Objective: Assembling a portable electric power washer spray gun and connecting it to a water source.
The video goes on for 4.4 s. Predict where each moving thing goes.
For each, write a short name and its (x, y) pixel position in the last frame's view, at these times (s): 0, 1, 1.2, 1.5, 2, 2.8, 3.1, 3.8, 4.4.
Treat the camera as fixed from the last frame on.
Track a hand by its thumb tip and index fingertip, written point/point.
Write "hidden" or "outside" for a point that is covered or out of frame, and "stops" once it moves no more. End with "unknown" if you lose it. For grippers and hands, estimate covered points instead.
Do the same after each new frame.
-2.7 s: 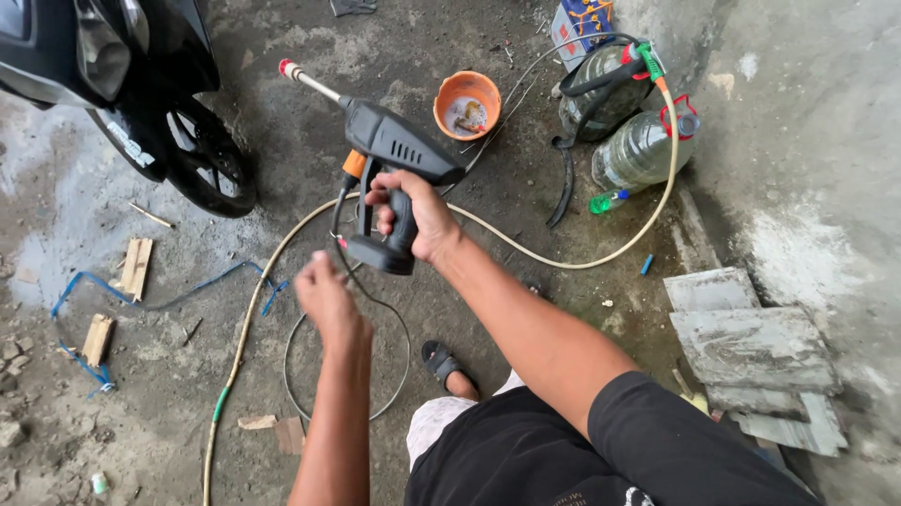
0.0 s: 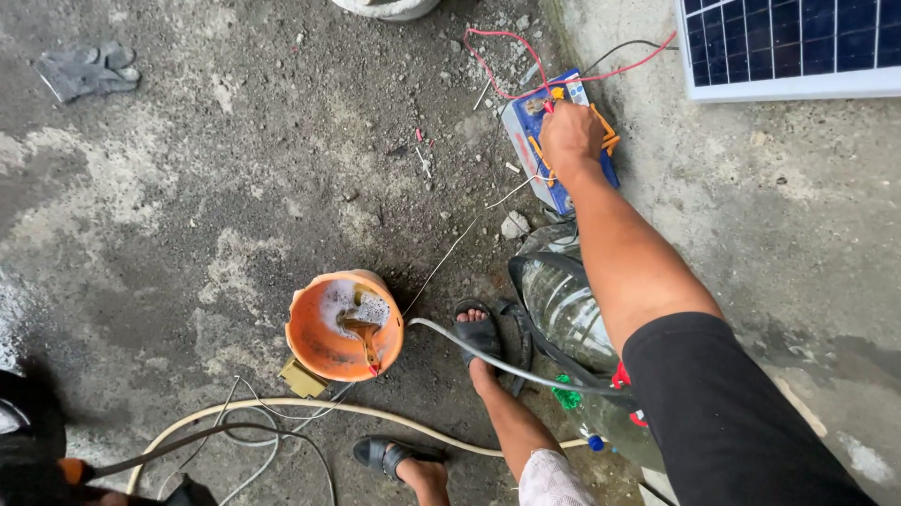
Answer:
black power washer spray gun: (42, 481) outside outside outside outside outside outside outside outside
thin white power cable with red clip: (439, 267) (439, 267) (318, 406) (303, 450) (299, 471) (300, 431) (296, 457) (378, 371) (445, 300)
left hand: (159, 483)/(139, 476) outside outside outside outside outside outside outside outside
right hand: (548, 116)/(559, 121) (261, 468)/(234, 462) outside outside outside (270, 438)/(267, 415) (235, 478)/(232, 453) outside (591, 350)/(580, 334)

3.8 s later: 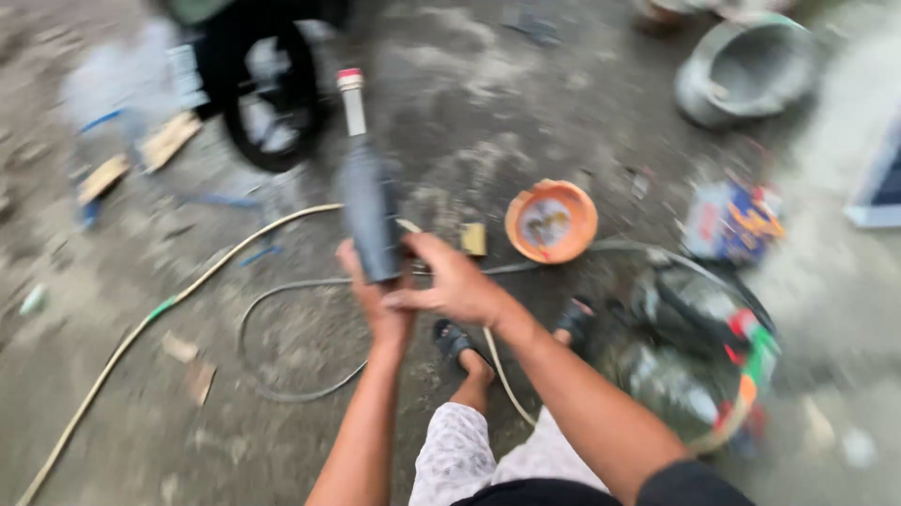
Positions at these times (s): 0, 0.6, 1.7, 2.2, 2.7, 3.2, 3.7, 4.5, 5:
black power washer spray gun: (370, 211) (409, 223) hidden hidden hidden (524, 229) (542, 231) (454, 198) (530, 275)
green spray nozzle on beige hose: (757, 357) (757, 357) (753, 345) (754, 334) (758, 332) (763, 337) (750, 335) (728, 334) (743, 328)
thin white power cable with red clip: (489, 256) (514, 246) stops
left hand: (400, 246)/(364, 236) (425, 263)/(397, 231) unknown
right hand: (391, 297)/(398, 238) (678, 333)/(664, 335) (733, 352)/(741, 362) (761, 332)/(763, 327) (748, 332)/(770, 312) (750, 337)/(768, 319) (743, 334)/(758, 331) (722, 329)/(735, 331) (740, 330)/(741, 340)

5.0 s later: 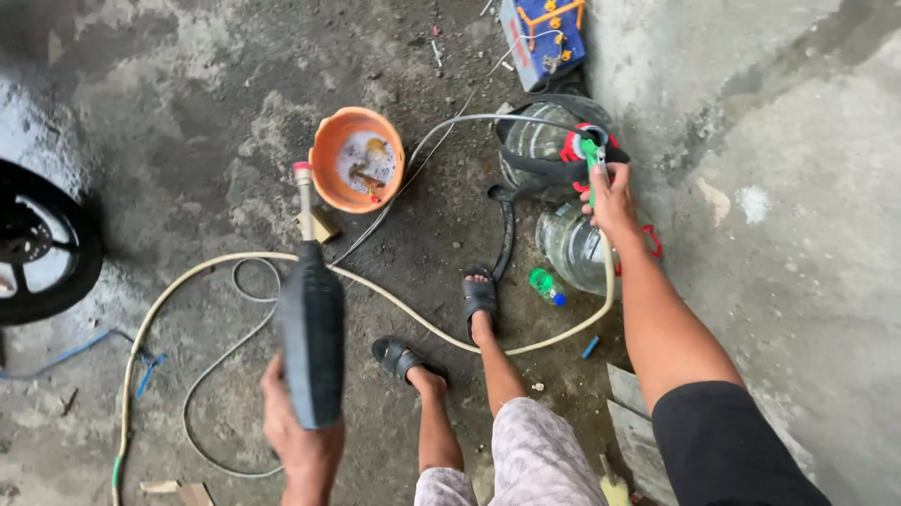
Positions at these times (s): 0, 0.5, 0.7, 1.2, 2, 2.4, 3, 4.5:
black power washer spray gun: (313, 335) (415, 284) (429, 273) (433, 273) (357, 281) outside outside outside
green spray nozzle on beige hose: (593, 166) (588, 162) (587, 177) (585, 183) (642, 202) (679, 219) (643, 343) hidden
left hand: (319, 382)/(271, 357) (413, 338)/(381, 295) (422, 325)/(395, 280) (428, 325)/(401, 280) (350, 336)/(321, 296) outside outside outside
right hand: (592, 170)/(604, 172) (591, 172)/(602, 169) (596, 173)/(599, 171) (599, 180)/(597, 163) (661, 204)/(641, 208) (695, 224)/(673, 219) (668, 366)/(638, 344) outside

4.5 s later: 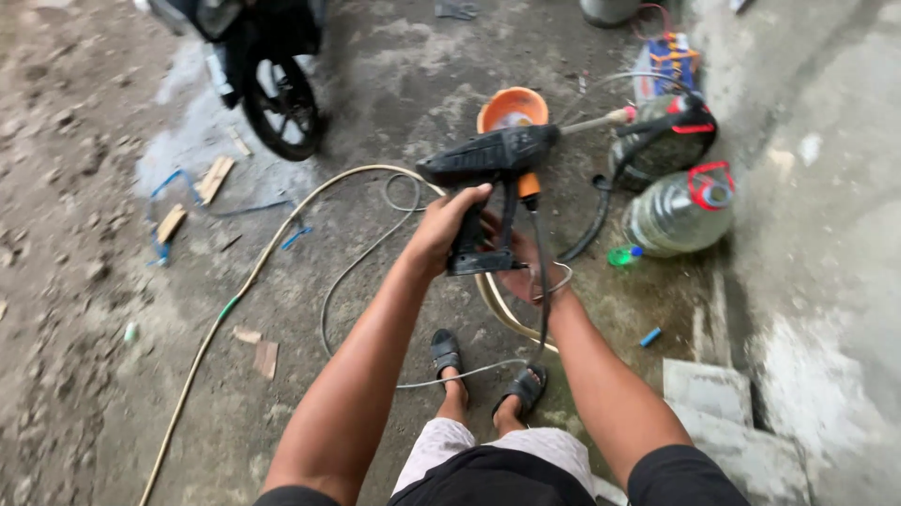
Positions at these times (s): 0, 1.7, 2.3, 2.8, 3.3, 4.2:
black power washer spray gun: (493, 157) (765, 173) (770, 214) (731, 180) (723, 178) (730, 180)
green spray nozzle on beige hose: hidden (618, 167) (468, 137) (359, 115) (341, 131) (357, 121)
left hand: (482, 186)/(491, 201) (657, 177)/(662, 164) unknown
right hand: (505, 229)/(484, 213) (704, 238)/(722, 233) (748, 278)/(779, 258) (710, 236)/(738, 217) (711, 237)/(735, 215) (708, 238)/(745, 214)

